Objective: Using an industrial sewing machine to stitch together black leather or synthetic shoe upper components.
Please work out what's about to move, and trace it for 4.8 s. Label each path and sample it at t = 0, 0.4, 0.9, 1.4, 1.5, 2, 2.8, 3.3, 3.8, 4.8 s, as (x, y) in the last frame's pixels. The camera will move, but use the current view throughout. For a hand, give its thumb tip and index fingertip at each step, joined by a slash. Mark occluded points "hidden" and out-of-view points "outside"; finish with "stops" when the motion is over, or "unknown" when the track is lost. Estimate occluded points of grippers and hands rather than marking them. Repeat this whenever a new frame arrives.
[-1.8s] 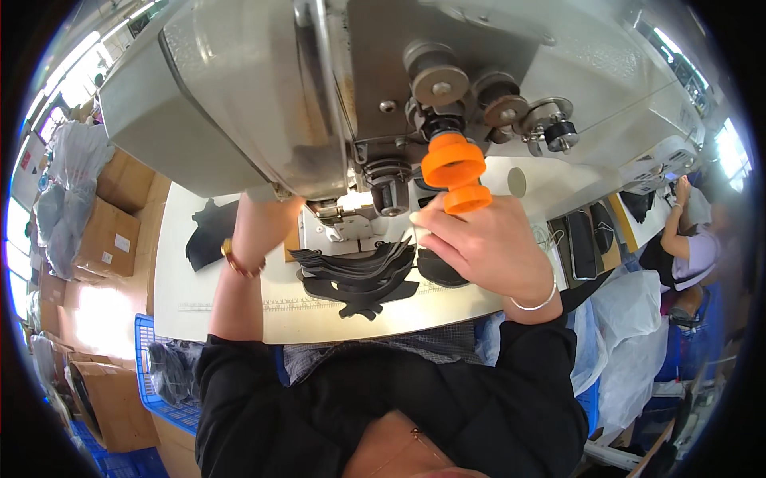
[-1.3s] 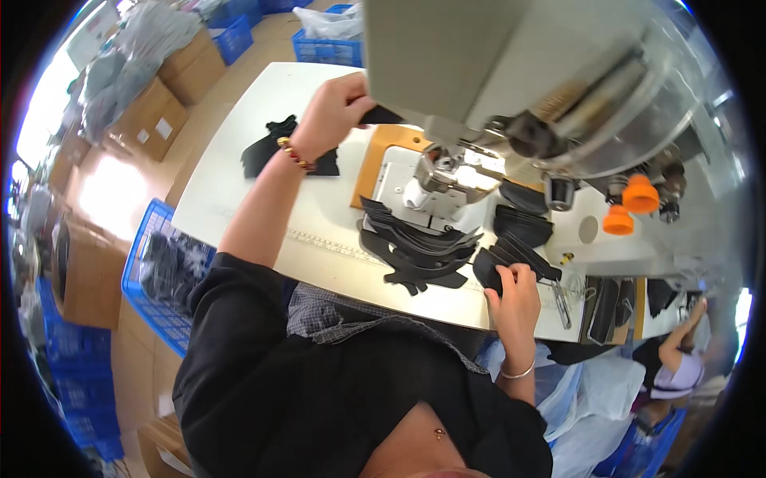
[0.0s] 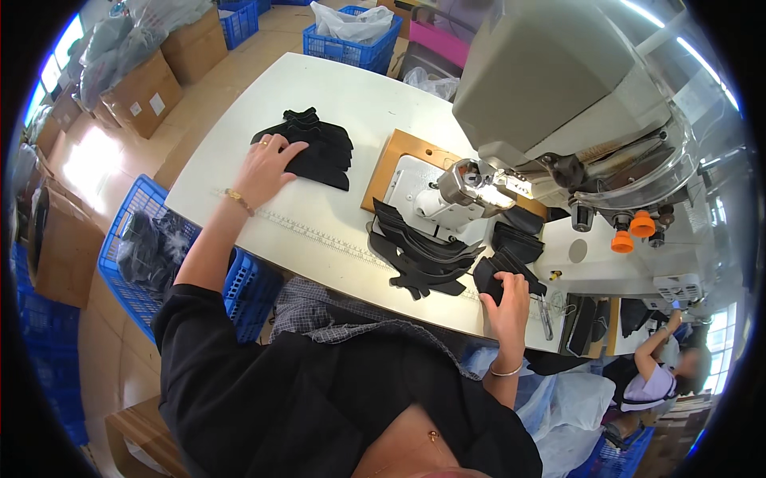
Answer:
stitched black shoe upper piece: (311, 164) (310, 165) (307, 168) (307, 148) (308, 147) (307, 142) (404, 145) stops
rounded black shoe panel: (490, 280) (490, 280) (490, 280) (490, 280) (490, 280) (488, 274) (511, 261) (514, 218) (515, 229) hidden
curved black strip with tab: hidden hidden hidden hidden hidden hidden (417, 281) (423, 259) (493, 237) (480, 237)
left hand: (292, 170)/(302, 143) (284, 173)/(305, 151) (281, 176)/(306, 153) (285, 167)/(296, 138) (286, 165)/(296, 137) (291, 156)/(299, 127) (386, 263)/(388, 256) (383, 254)/(388, 253) (466, 211)/(484, 210) (452, 198)/(467, 191)
right hand: (484, 298)/(499, 278) (484, 297)/(499, 278) (484, 296)/(499, 278) (484, 297)/(499, 278) (484, 296)/(499, 277) (488, 291)/(501, 271) (512, 258)/(512, 248) (506, 213)/(504, 207) (495, 221)/(500, 221) (499, 230)/(496, 226)

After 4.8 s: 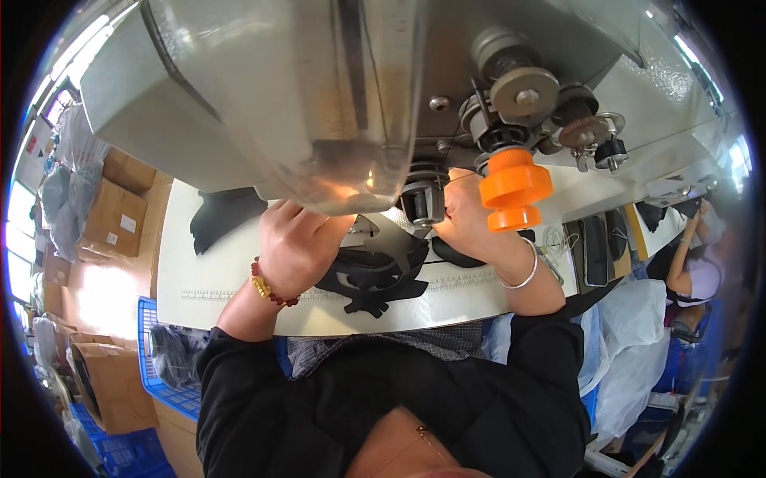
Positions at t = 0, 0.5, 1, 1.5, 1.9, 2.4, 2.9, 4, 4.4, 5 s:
rounded black shoe panel: hidden hidden hidden hidden hidden hidden (348, 230) (357, 238) stops
curved black strip with tab: (390, 241) (393, 238) (400, 236) (404, 240) (386, 235) (376, 235) (376, 239) (379, 252) (379, 256) (375, 244)
left hand: (340, 216)/(347, 203) (344, 221)/(346, 216) (364, 240)/(369, 226) (359, 230)/(366, 220) (354, 235)/(360, 221) (340, 237)/(342, 231) (337, 234)/(348, 208) (332, 221)/(347, 205) (341, 234)/(351, 212) (336, 231)/(335, 227)
right hand: (419, 216)/(413, 213) (411, 217)/(420, 211) (415, 211)/(427, 207) (425, 206)/(445, 212) (422, 221)/(426, 218) (404, 235)/(389, 220) (415, 235)/(407, 227) (398, 235)/(382, 209) (395, 237)/(380, 221) (390, 229)/(386, 219)

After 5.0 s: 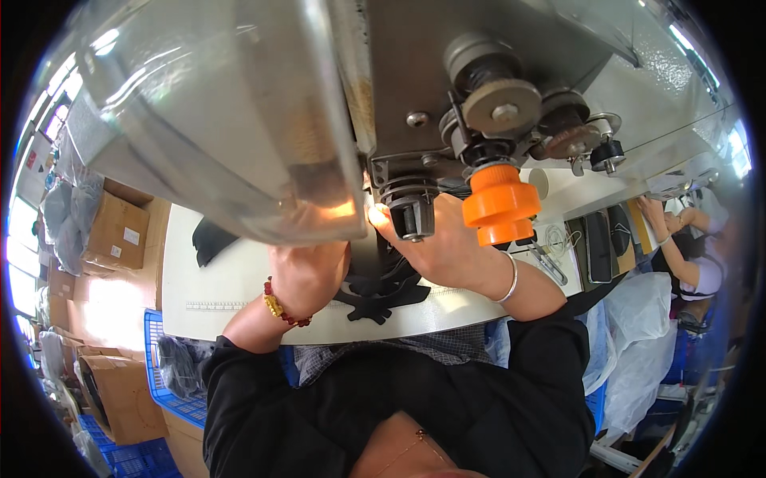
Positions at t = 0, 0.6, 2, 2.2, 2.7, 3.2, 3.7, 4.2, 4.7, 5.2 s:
rounded black shoe panel: (361, 247) (375, 248) hidden hidden hidden hidden hidden (257, 177) (237, 222) (225, 234)
curved black strip with tab: (375, 252) (381, 250) hidden hidden hidden hidden hidden (249, 164) (223, 204) (215, 210)
left hand: (335, 240)/(334, 237) (346, 249)/(362, 230) (342, 224)/(351, 208) (335, 226)/(334, 221) (340, 223)/(342, 216) (342, 224)/(340, 212) (312, 158)/(313, 141) (236, 175)/(232, 172) (211, 234)/(207, 234) (340, 301)/(341, 290)
right hand: (389, 236)/(384, 227) (405, 226)/(385, 213) (398, 227)/(395, 214) (402, 229)/(386, 217) (411, 222)/(388, 205) (400, 222)/(382, 207) (484, 243)/(489, 229) (474, 277)/(477, 253) (474, 271)/(481, 251) (470, 262)/(473, 245)

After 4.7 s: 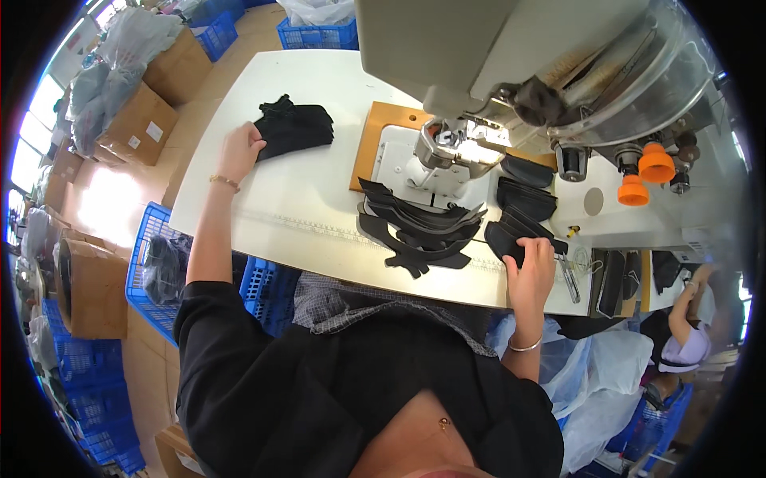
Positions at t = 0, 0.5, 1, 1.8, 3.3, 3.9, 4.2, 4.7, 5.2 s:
rounded black shoe panel: (296, 134) (320, 128) stops
rounded black shoe panel: (502, 241) (502, 237) (489, 205) (473, 164) hidden hidden hidden (443, 190) (435, 192)
curved black strip with tab: (412, 255) (418, 252) (436, 242) (479, 199) (484, 197) (482, 201) (479, 200) (474, 204) (467, 200)
left hand: (261, 139)/(256, 137) (380, 244)/(385, 234) (390, 224)/(397, 220) (428, 171)/(442, 164) (433, 174)/(455, 148) (434, 182)/(441, 177) (437, 178)/(442, 168) (429, 191)/(452, 172) (424, 178)/(436, 162)
right hand: (508, 260)/(522, 243) (508, 250)/(517, 235) (512, 198)/(502, 184) (508, 189)/(501, 179) (514, 181)/(527, 193) (496, 196)/(485, 186) (484, 200)/(478, 183) (488, 208)/(490, 206) (478, 206)/(470, 189)

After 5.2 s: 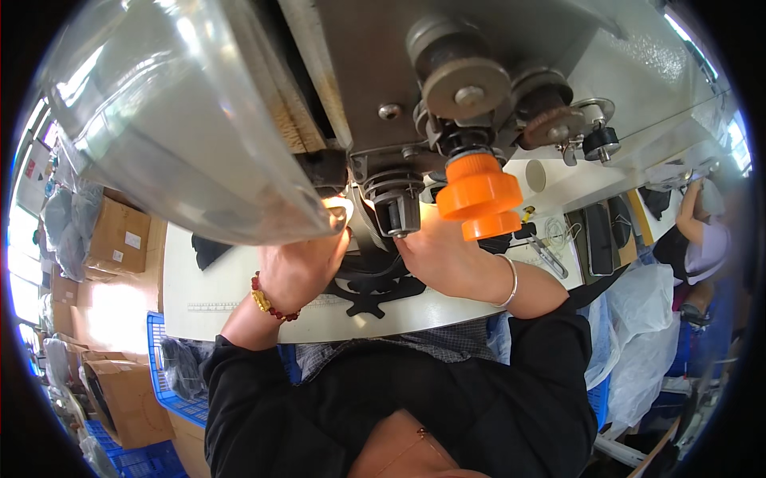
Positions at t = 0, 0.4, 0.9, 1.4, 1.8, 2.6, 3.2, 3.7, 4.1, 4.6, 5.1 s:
rounded black shoe panel: (356, 243) (346, 243) (355, 250) (360, 240) (355, 239) (376, 239) hidden hidden hidden hidden hidden
left hand: (336, 235)/(338, 217) (320, 226)/(330, 212) (330, 243)/(344, 218) (337, 241)/(341, 223) (330, 243)/(339, 221) (344, 243)/(357, 230) (344, 230)/(341, 221) (339, 229)/(340, 221) (328, 229)/(325, 227) (323, 218)/(326, 213) (300, 188)/(302, 176)
right hand: (399, 242)/(382, 229) (387, 249)/(377, 223) (389, 247)/(375, 232) (388, 238)/(380, 230) (390, 230)/(376, 217) (401, 229)/(382, 217) (401, 226)/(384, 218) (393, 225)/(375, 216) (393, 224)/(381, 213) (392, 218)/(388, 208) (459, 206)/(467, 197)

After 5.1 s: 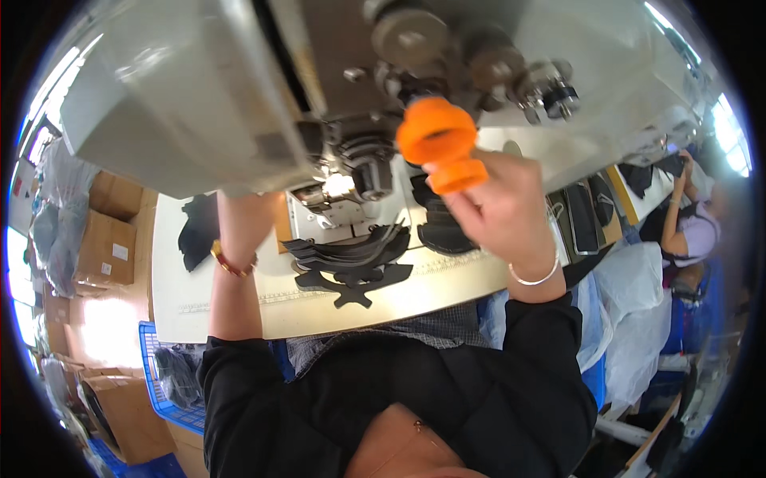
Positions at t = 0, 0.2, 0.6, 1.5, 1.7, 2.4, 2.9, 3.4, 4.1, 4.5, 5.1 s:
rounded black shoe panel: hidden (293, 179) (227, 175) (212, 232) stops
rounded black shoe panel: (445, 238) (445, 238) (445, 238) (449, 232) (458, 207) (399, 228) (370, 198) (356, 188) hidden hidden hidden
curved black strip with tab: (353, 284) (353, 284) (353, 284) (353, 284) (356, 289) (357, 282) (355, 231) (360, 230) (354, 230) (354, 230) (359, 227)
left hand: (280, 180)/(280, 168) (276, 152)/(279, 152) (208, 167)/(208, 167) (274, 257)/(272, 246) (314, 292)/(317, 280) (318, 282)/(325, 277) (317, 224)/(329, 199) (315, 222)/(323, 209) (317, 213)/(319, 201) (311, 215)/(317, 204) (320, 213)/(324, 201)
right hand: (435, 183)/(443, 174) (457, 223)/(469, 218) (453, 257)/(455, 228) (458, 220)/(466, 217) (468, 215)/(478, 213) (422, 209)/(405, 207) (384, 190)/(372, 177) (400, 200)/(370, 187) (392, 204)/(369, 189) (403, 199)/(407, 193) (381, 204)/(388, 196)

